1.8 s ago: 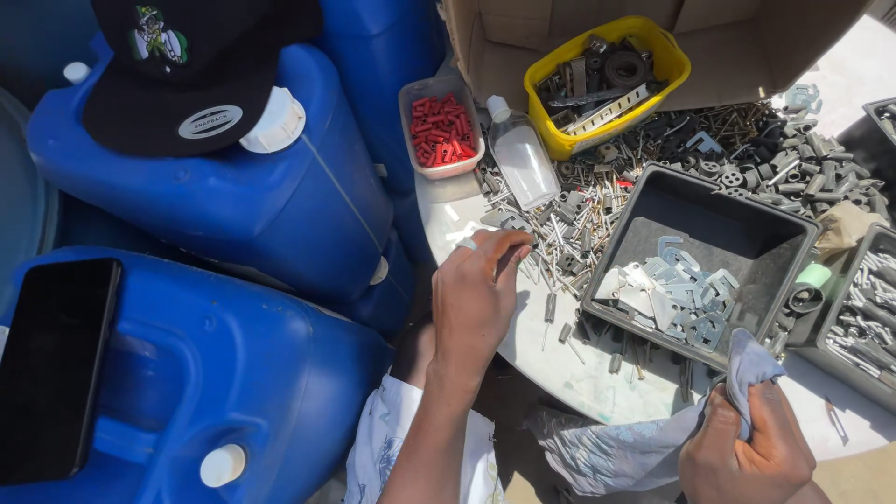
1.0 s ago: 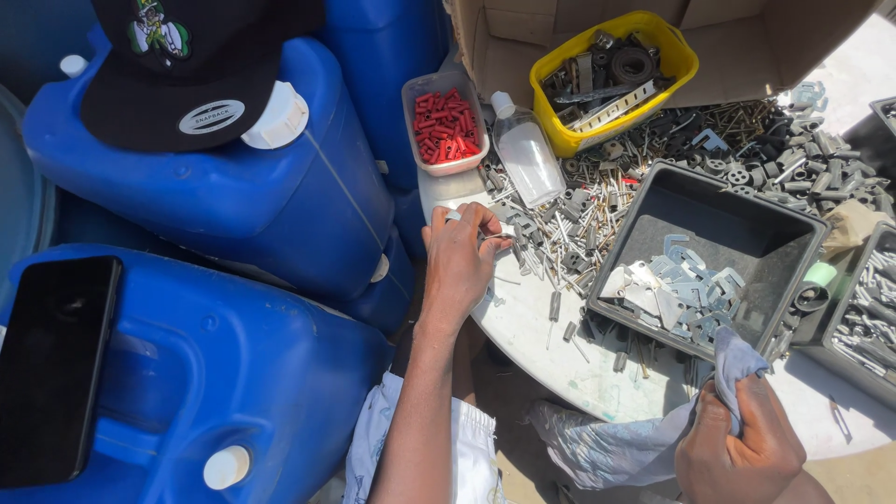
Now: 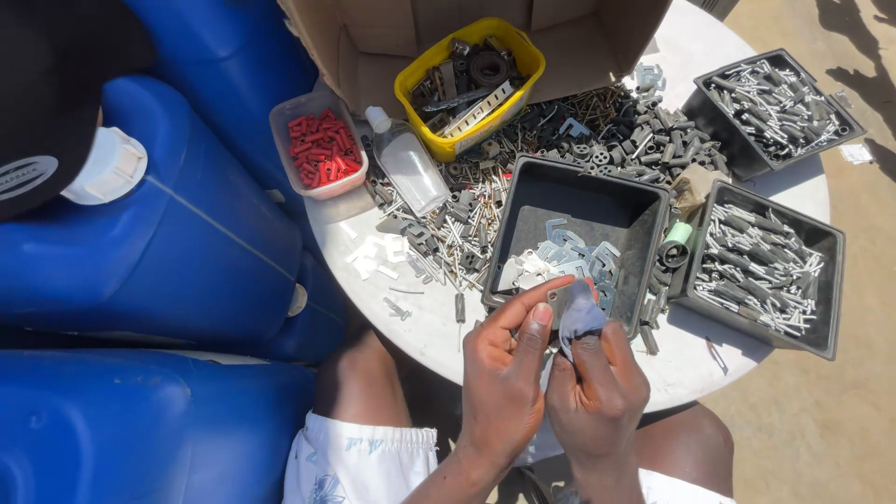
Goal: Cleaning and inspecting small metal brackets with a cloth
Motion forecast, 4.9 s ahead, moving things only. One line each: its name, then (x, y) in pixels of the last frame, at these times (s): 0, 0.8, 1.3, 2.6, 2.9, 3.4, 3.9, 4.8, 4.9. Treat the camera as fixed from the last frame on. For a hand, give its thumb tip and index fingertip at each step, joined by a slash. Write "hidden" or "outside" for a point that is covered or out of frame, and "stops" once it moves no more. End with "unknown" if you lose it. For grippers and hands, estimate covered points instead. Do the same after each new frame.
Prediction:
light blue cloth: (580, 319) (545, 331) (569, 323) (593, 350) (567, 343) (560, 342) (564, 329) (558, 340) (561, 340)
flat gray metal plate bracket: (561, 297) (549, 299) (553, 298) (531, 307) (550, 315) (551, 310) (545, 307) (547, 314) (549, 315)
left hand: (548, 306)/(576, 282) (522, 302)/(559, 282) (538, 305)/(569, 288) (519, 298)/(536, 303) (543, 323)/(580, 287) (535, 311)/(573, 284) (529, 317)/(564, 284) (535, 321)/(571, 295) (534, 324)/(572, 297)
right hand: (583, 342)/(569, 362) (550, 367)/(549, 392) (569, 348)/(549, 347) (576, 375)/(565, 380) (555, 370)/(545, 349) (563, 364)/(560, 386) (569, 355)/(552, 365) (562, 369)/(556, 389) (569, 369)/(563, 396)

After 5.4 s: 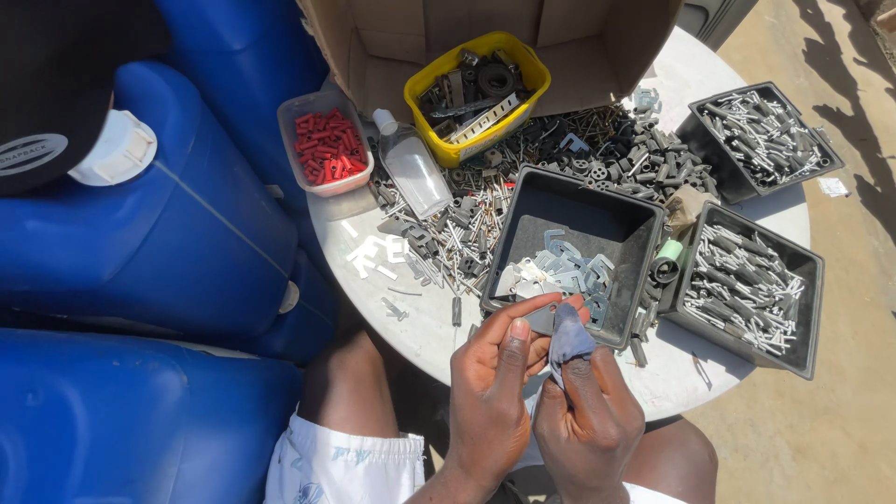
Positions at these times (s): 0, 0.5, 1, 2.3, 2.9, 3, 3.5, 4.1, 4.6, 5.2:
light blue cloth: (570, 340) (557, 338) (544, 348) (564, 339) (588, 361) (574, 355) (571, 358) (595, 371) (567, 363) (568, 371)
flat gray metal plate bracket: (545, 318) (539, 318) (541, 318) (540, 319) (529, 309) (533, 311) (535, 326) (549, 325) (535, 335) (539, 345)
left hand: (526, 322)/(566, 300) (528, 326)/(567, 302) (521, 321)/(560, 299) (525, 320)/(564, 301) (513, 302)/(544, 310) (523, 305)/(546, 308) (548, 332)/(544, 325) (547, 327)/(547, 324) (534, 330)/(539, 334) (546, 345)/(554, 352)
right hand: (575, 366)/(560, 388) (557, 364)/(554, 395) (545, 373)/(539, 398) (566, 372)/(551, 373) (574, 386)/(561, 402) (556, 378)/(554, 359) (554, 383)/(547, 354) (583, 393)/(567, 393) (561, 394)/(553, 398) (565, 396)/(556, 358)

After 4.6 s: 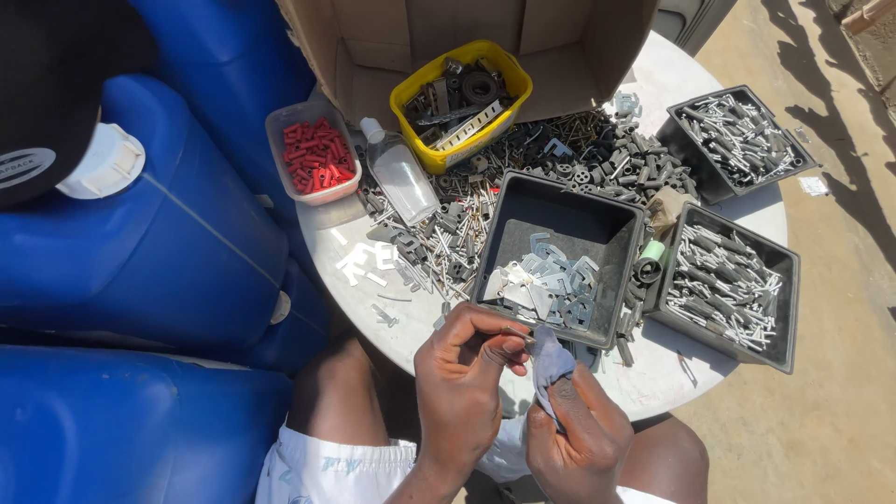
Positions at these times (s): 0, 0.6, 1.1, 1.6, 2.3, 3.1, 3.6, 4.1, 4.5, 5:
light blue cloth: (552, 363) (553, 370) (596, 381) (571, 368) (633, 349) (620, 337) (617, 339) (608, 342) (590, 344) (549, 337)
flat gray metal plate bracket: (521, 336) (525, 346) (565, 337) (548, 348) (489, 296) (516, 280) stops
flat gray metal plate bracket: hidden hidden hidden hidden hidden hidden (376, 238) (416, 215) (457, 257) (556, 304)
left hand: (519, 331)/(523, 335) (531, 345)/(538, 352) (549, 346)/(560, 329) (548, 350)/(555, 338) (489, 304)/(481, 280) (374, 238)/(368, 234) (386, 238)/(369, 242) (384, 255)/(402, 219) (435, 251)/(460, 236) (531, 316)/(562, 288)
right hand: (546, 393)/(539, 398) (550, 395)/(541, 358) (585, 407)/(576, 394) (571, 399)/(568, 414) (626, 379)/(635, 349) (613, 367)/(604, 365) (609, 363)/(596, 353) (606, 377)/(600, 403) (575, 379)/(574, 364) (540, 363)/(541, 387)

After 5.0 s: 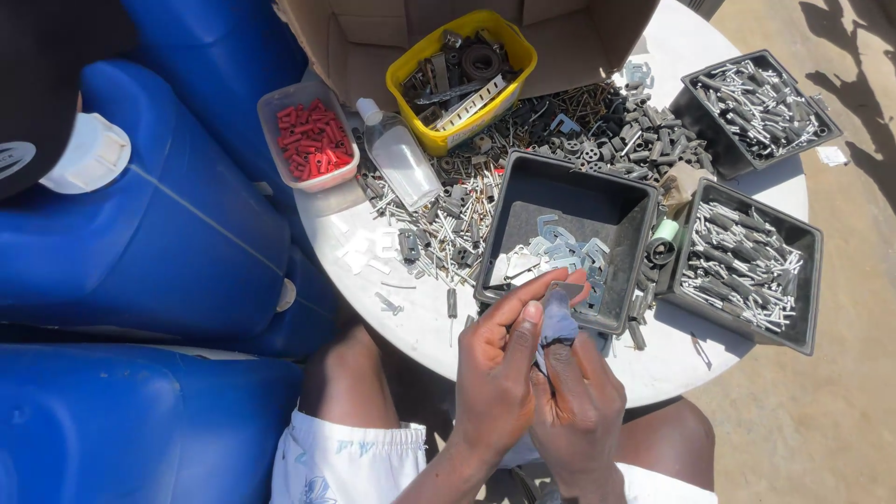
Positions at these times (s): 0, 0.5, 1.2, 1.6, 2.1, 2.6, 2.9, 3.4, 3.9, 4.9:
light blue cloth: (557, 323) (551, 325) (558, 318) (529, 336) (523, 355) (568, 350) (545, 332) (558, 322) (553, 325) (614, 340)
flat gray metal plate bracket: (564, 291) (559, 300) (538, 299) (533, 294) (533, 303) (557, 305) (556, 305) (540, 304) (531, 306) (495, 281)
left hand: (537, 305)/(569, 273) (529, 316)/(563, 282) (525, 311)/(544, 282) (512, 304)/(537, 278) (513, 305)/(534, 283) (546, 302)/(558, 290) (526, 301)/(563, 287) (530, 311)/(562, 283) (514, 309)/(547, 286) (480, 268)/(484, 268)
right hand: (547, 350)/(550, 375) (553, 360)/(544, 372) (554, 349)/(550, 368) (533, 367)/(524, 375) (537, 383)/(524, 395) (557, 374)/(542, 363) (548, 363)/(542, 373) (565, 357)/(554, 364) (556, 360)/(546, 367) (615, 369)/(615, 333)

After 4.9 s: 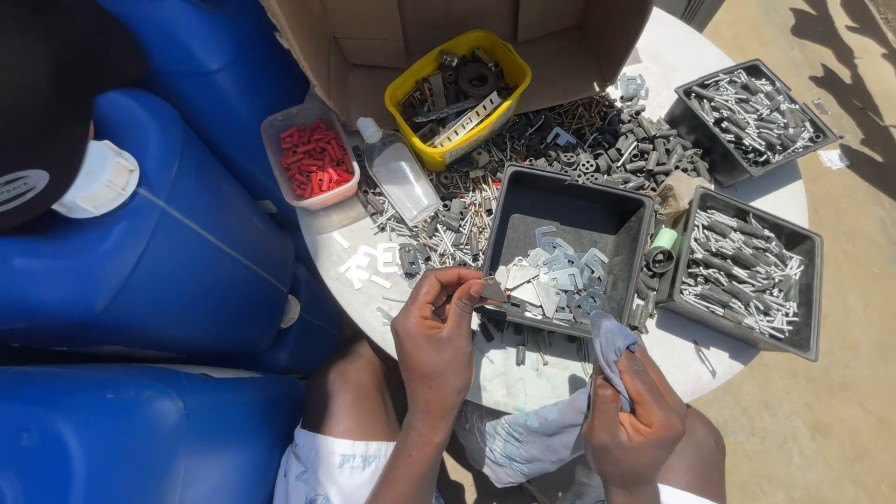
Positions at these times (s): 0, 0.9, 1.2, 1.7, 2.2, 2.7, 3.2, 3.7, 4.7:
light blue cloth: (612, 347) (605, 338) (596, 336) (596, 339) (573, 347) (559, 325) (547, 333) (552, 329) (552, 323)
notched gray metal bracket: (409, 259) (409, 259) (395, 251) (359, 260) (478, 271) (563, 296) (547, 303) (537, 307) (555, 293)
left hand: (475, 280)/(479, 279) (413, 255)/(385, 248) (417, 251)/(400, 232) (378, 236)/(367, 243) (472, 270)/(464, 271) (539, 310)/(565, 289) (527, 311)/(554, 294) (521, 320)/(544, 296) (524, 321)/(556, 287)
right hand: (613, 376)/(612, 340) (602, 370)/(619, 344) (593, 362)/(611, 340) (591, 366)/(609, 341) (568, 375)/(563, 369) (548, 350)/(548, 365) (544, 361)/(540, 386) (538, 351)/(535, 342) (558, 355)/(546, 370)

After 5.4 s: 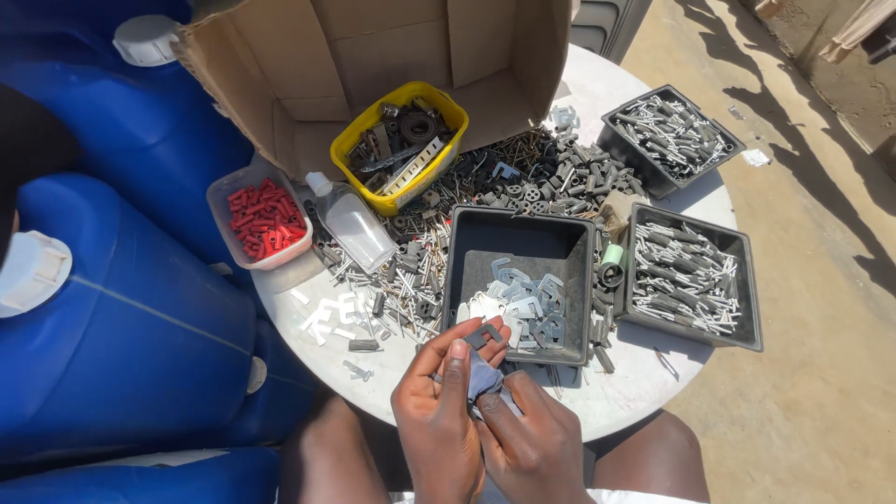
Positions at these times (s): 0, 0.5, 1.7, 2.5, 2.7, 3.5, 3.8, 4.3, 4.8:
light blue cloth: (482, 378) (483, 373) (521, 365) (505, 378) (512, 383) (515, 369) (513, 379) (497, 366) (504, 344)
notched gray metal bracket: (483, 336) (474, 338) (501, 345) (493, 348) (484, 345) (494, 346) (480, 344) (501, 336) hidden
left hand: (462, 343)/(481, 326) (455, 350)/(468, 327) (481, 354)/(518, 321) (469, 353)/(510, 324) (461, 344)/(500, 333) (476, 348)/(504, 333) (459, 350)/(486, 332) (464, 347)/(511, 327) (469, 345)/(483, 310)
right hand: (494, 396)/(488, 413) (507, 407)/(495, 415) (529, 393)/(508, 370) (519, 403)/(505, 413) (518, 414)/(519, 431) (524, 396)/(518, 411) (525, 411)/(517, 414) (506, 393)/(506, 414) (511, 373)/(502, 360)

